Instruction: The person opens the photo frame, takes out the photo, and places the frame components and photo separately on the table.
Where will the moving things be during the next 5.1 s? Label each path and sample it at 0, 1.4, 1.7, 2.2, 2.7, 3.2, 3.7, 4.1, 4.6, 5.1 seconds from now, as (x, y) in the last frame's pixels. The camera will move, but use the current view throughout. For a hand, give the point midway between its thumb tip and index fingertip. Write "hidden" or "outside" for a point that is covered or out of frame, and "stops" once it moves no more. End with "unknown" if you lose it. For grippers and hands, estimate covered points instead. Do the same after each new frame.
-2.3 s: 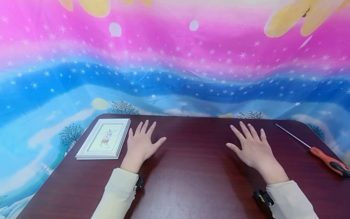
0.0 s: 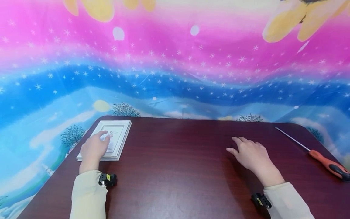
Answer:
white photo frame: (106, 140) (109, 140) (113, 141) (121, 141) (127, 141) (131, 140) (135, 140) (140, 140) (145, 140) (148, 139)
left hand: (108, 134) (91, 147) (94, 146) (102, 148) (109, 146) (113, 146) (118, 145) (123, 146) (128, 145) (132, 145)

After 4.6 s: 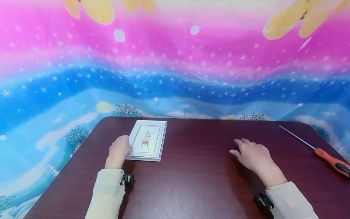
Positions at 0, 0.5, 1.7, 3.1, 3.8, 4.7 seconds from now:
white photo frame: (147, 140) (150, 139) (167, 138) (186, 141) (191, 142) (191, 142)
left hand: (130, 145) (135, 145) (152, 143) (172, 147) (176, 147) (177, 146)

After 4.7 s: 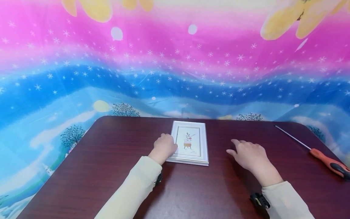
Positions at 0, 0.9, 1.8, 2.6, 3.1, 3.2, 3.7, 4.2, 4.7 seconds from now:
white photo frame: (189, 142) (187, 137) (192, 128) (202, 127) (205, 125) (206, 125) (210, 127) (213, 134) (212, 138)
left hand: (174, 146) (172, 133) (182, 119) (200, 122) (202, 125) (203, 126) (210, 133) (217, 144) (215, 152)
right hand: (232, 148) (233, 148) (234, 146) (238, 145) (240, 144) (240, 143) (242, 142) (244, 140) (246, 141)

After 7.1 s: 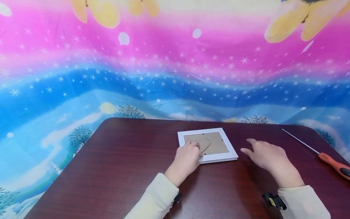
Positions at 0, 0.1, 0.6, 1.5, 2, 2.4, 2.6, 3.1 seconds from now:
left hand: (203, 160) (202, 160) (203, 162) (197, 150) (192, 148) stops
right hand: (247, 146) (247, 146) (247, 147) (247, 146) (250, 144) (252, 142) (256, 139) (269, 141)

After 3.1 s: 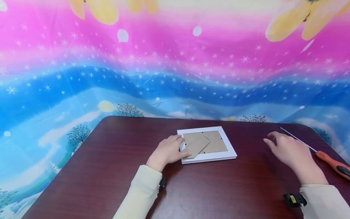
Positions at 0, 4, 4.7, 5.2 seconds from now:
orange-handled screwdriver: (320, 155) hidden hidden (304, 148)

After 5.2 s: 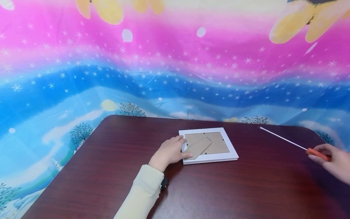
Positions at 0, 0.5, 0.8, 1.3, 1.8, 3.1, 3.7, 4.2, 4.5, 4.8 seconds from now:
orange-handled screwdriver: (307, 150) (292, 150) (284, 150) (273, 151) (255, 152) (234, 148) (231, 144) (229, 141) (228, 140) (227, 138)
right hand: (316, 151) (300, 152) (289, 153) (277, 154) (260, 154) (239, 150) (238, 146) (235, 143) stops

